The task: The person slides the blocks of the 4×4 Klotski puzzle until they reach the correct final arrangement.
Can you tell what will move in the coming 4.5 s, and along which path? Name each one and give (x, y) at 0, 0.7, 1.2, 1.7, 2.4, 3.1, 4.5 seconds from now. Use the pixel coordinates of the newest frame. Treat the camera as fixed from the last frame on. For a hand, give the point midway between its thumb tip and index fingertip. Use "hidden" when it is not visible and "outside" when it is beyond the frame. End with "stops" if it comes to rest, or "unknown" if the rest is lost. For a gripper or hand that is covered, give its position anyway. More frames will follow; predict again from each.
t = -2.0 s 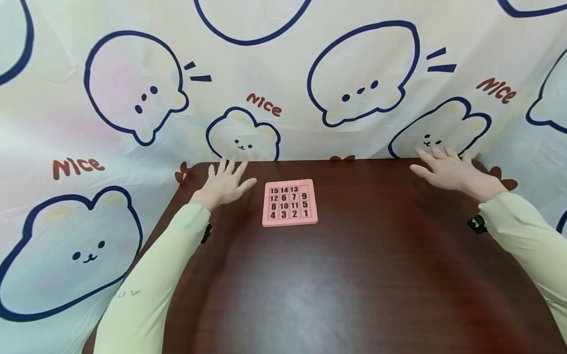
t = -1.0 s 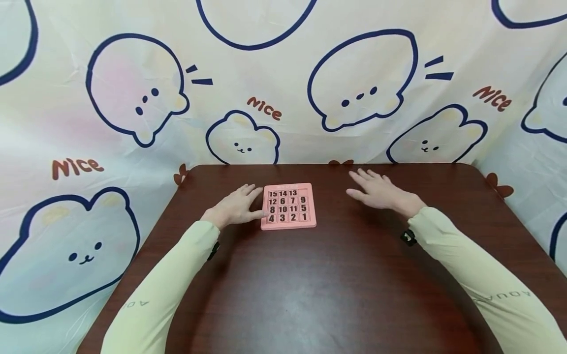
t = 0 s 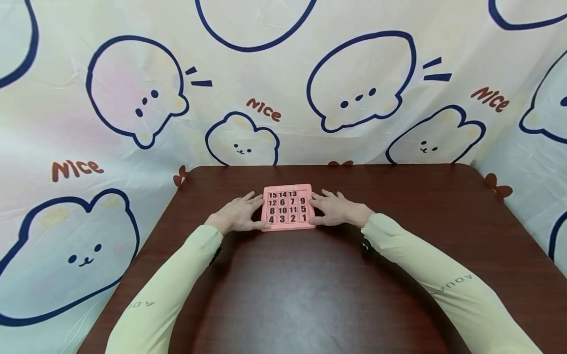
pink sliding number puzzle: (288, 207) (294, 214) (304, 218) (322, 229) (339, 243) (344, 246) (344, 247)
right hand: (302, 211) (309, 218) (319, 224) (339, 235) (358, 253) (362, 247) (340, 240)

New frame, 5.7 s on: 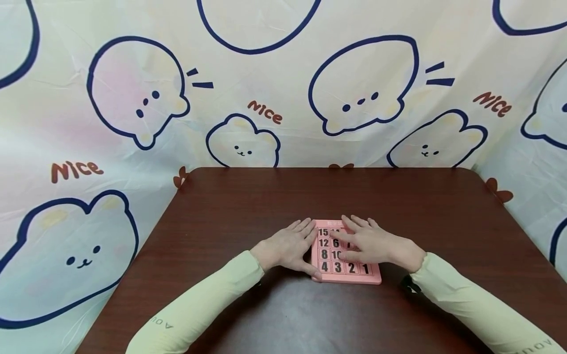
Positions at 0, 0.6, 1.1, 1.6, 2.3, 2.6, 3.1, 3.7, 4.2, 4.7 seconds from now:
right hand: (328, 245) (333, 246) (339, 245) (320, 246) (325, 246) (332, 246) (328, 251) (327, 258) (326, 255) (329, 251)

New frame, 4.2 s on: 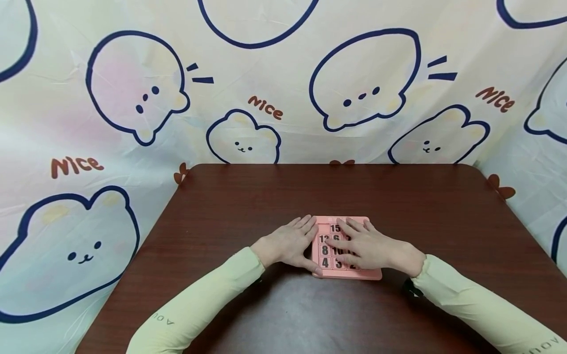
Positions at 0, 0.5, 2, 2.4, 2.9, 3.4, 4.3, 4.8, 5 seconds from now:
right hand: (326, 251) (329, 247) (331, 234) (345, 238) (334, 238) (343, 234) (342, 237) (347, 238) (352, 245)

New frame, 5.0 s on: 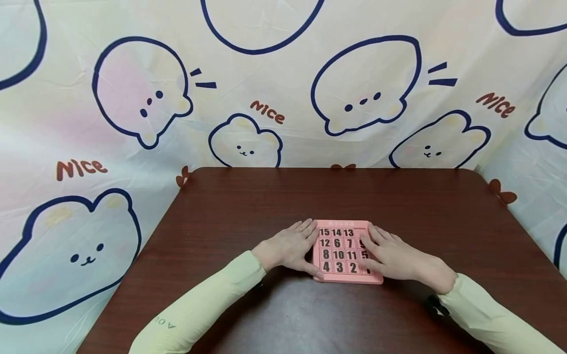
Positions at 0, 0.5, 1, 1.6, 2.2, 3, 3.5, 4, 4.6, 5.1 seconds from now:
right hand: (353, 249) (357, 257) (354, 247) (358, 258) (358, 271) (356, 261) (361, 282) (360, 277) (349, 279) (343, 284)

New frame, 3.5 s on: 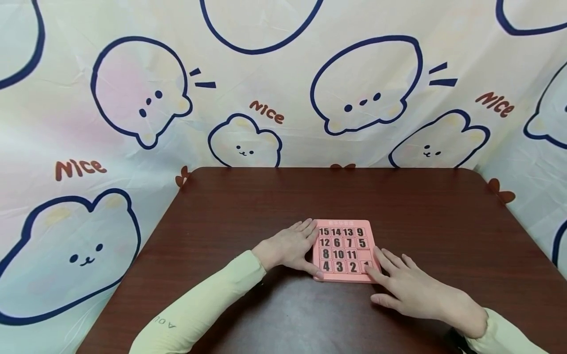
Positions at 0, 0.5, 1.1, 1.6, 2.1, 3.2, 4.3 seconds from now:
right hand: (361, 282) (360, 277) (349, 278) (343, 284) (352, 281) (336, 282) (335, 277)

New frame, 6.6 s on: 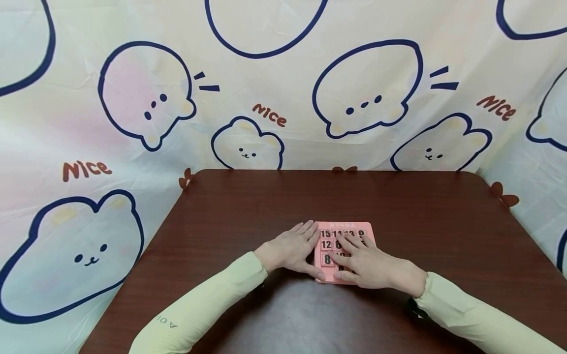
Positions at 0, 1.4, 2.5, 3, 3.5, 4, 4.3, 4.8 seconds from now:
right hand: (326, 265) (323, 251) (323, 250) unknown

